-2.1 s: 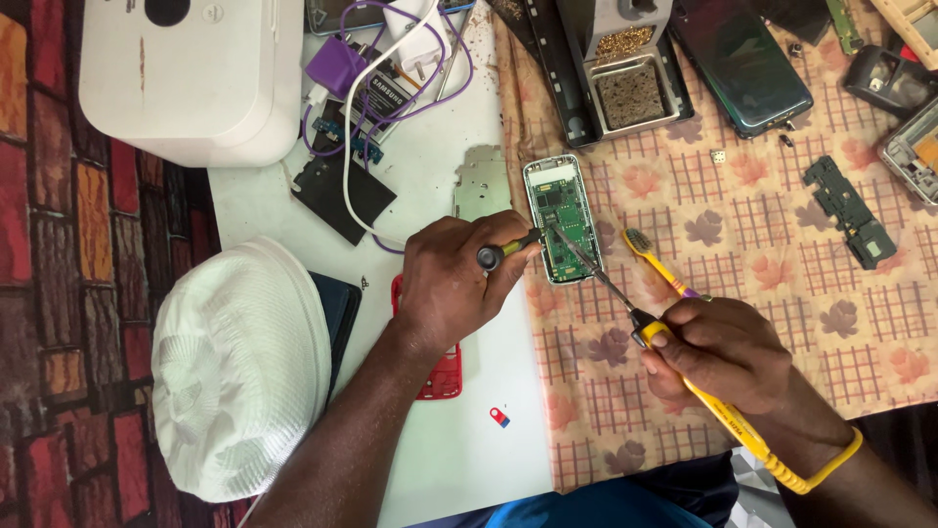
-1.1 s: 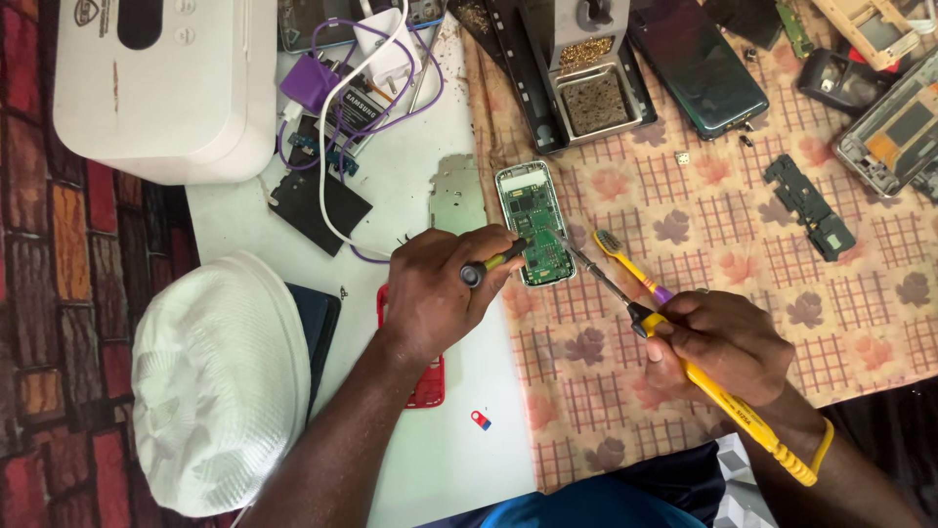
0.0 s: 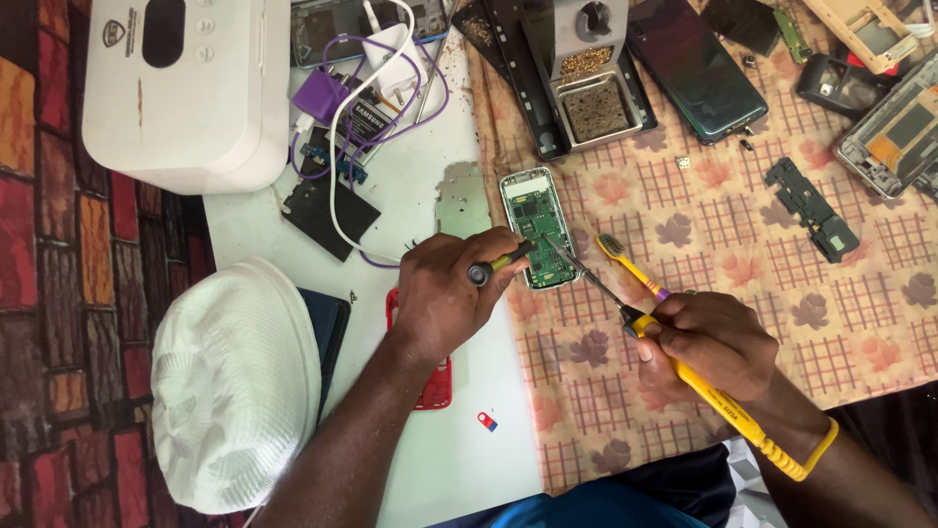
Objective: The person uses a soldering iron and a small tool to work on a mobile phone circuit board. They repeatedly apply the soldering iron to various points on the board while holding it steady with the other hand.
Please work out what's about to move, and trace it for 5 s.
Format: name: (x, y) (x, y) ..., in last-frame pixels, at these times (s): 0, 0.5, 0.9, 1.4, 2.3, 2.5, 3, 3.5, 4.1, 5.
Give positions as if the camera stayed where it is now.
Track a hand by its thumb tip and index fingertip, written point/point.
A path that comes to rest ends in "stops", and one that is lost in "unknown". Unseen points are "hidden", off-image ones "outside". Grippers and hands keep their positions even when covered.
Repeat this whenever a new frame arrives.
yellow soldering iron: (652, 333) (643, 339) (653, 335) (657, 330) (652, 330) (651, 330) (648, 332) (647, 334) (648, 335) (698, 326)
right hand: (642, 330)/(666, 340) (630, 341)/(655, 350) (640, 333)/(658, 343) (647, 325)/(665, 335) (641, 328)/(660, 337) (637, 330)/(658, 341) (638, 336)/(655, 346) (638, 333)/(652, 338) (638, 331)/(656, 342) (691, 323)/(722, 335)

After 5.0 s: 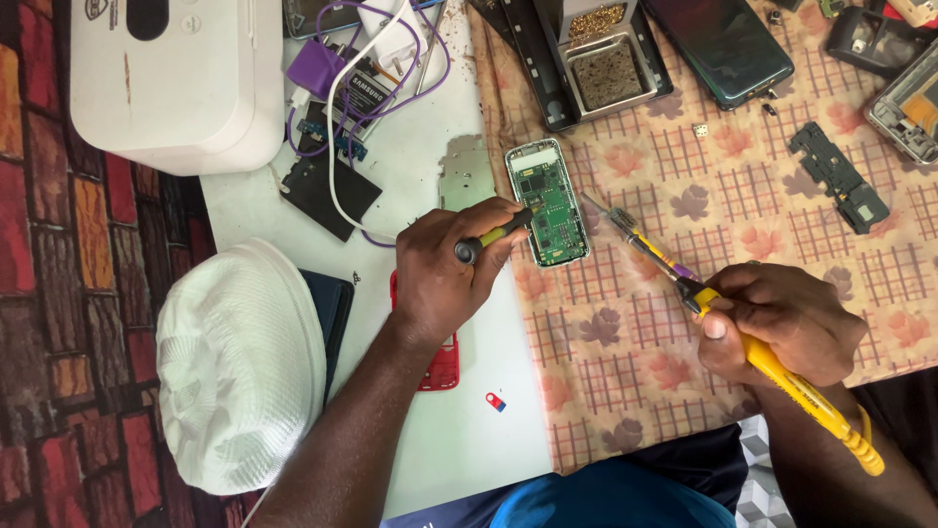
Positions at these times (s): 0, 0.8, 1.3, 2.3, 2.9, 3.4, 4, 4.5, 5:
yellow soldering iron: (714, 308) (705, 313) (704, 311) (697, 309) stops
small yellow and black screwdriver: (494, 235) (521, 248) (527, 249) stops
left hand: (523, 239)/(505, 212) (541, 256)/(529, 226) (547, 255)/(535, 226) (541, 246)/(534, 237) stops

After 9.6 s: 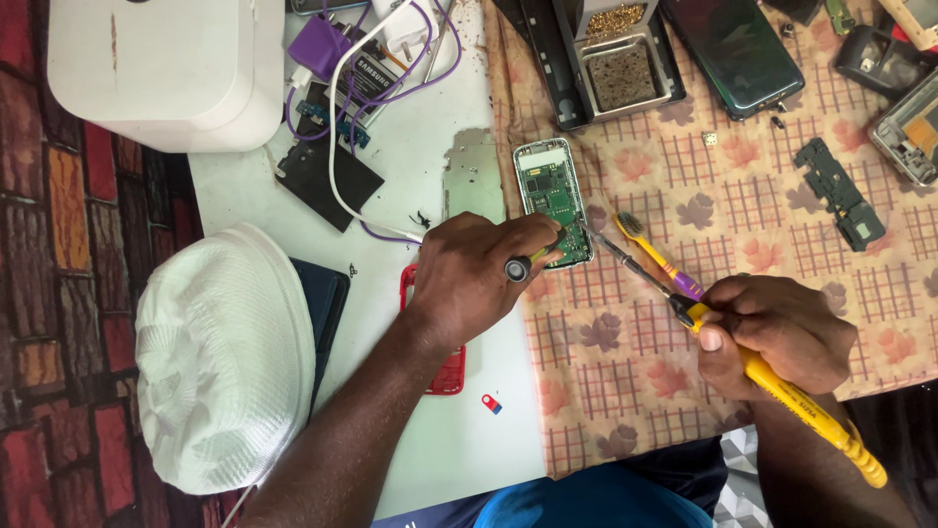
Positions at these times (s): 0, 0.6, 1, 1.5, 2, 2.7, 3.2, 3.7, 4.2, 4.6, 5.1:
right hand: (707, 320)/(742, 341) (699, 324)/(724, 344) (675, 341)/(718, 350) (709, 328)/(738, 345) (713, 328)/(746, 349) (708, 327)/(741, 348) (706, 325)/(738, 344) (704, 328)/(741, 346) (708, 323)/(736, 343) (703, 326)/(741, 349) (709, 331)/(749, 354)

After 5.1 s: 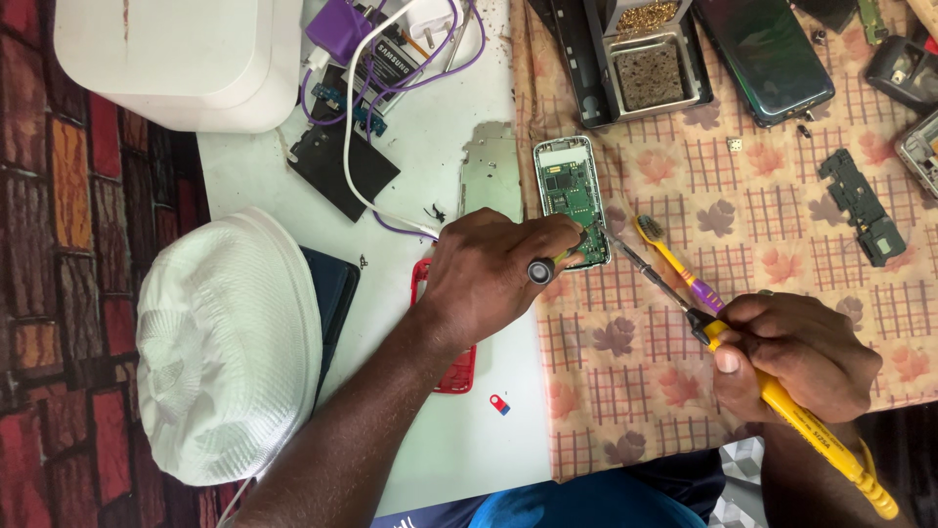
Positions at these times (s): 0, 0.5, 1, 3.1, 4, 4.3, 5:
yellow soldering iron: (724, 339) (721, 339) (750, 336) (735, 326) (734, 332) (737, 339) (732, 345)
small yellow and black screwdriver: (560, 257) (561, 257) (457, 380) hidden (559, 263) (556, 254) (540, 245)
left hand: (567, 256)/(564, 239) (568, 255)/(565, 241) (518, 349)/(521, 351) outside (560, 278)/(584, 250) (560, 267)/(579, 239) (557, 259)/(566, 227)
right hand: (728, 340)/(765, 365) (728, 337)/(756, 358) (768, 334)/(779, 351) (741, 331)/(766, 345) (742, 334)/(769, 352) (742, 342)/(767, 353) (738, 342)/(773, 369)

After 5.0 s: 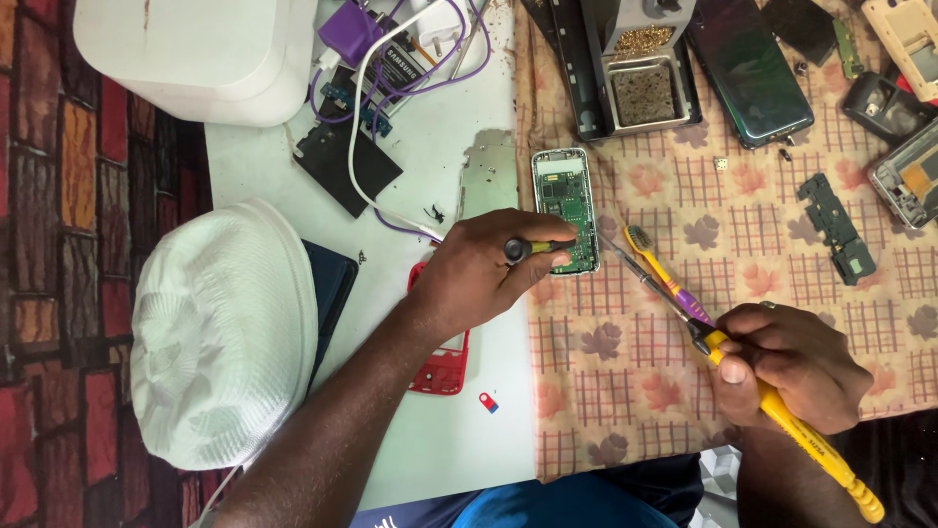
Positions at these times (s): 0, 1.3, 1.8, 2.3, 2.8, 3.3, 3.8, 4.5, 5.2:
yellow soldering iron: (723, 351) (712, 362) (707, 361) (705, 358) stops
right hand: (729, 346)/(760, 375) (727, 366)/(738, 376) (723, 357)/(741, 370) (711, 359)/(737, 364) stops

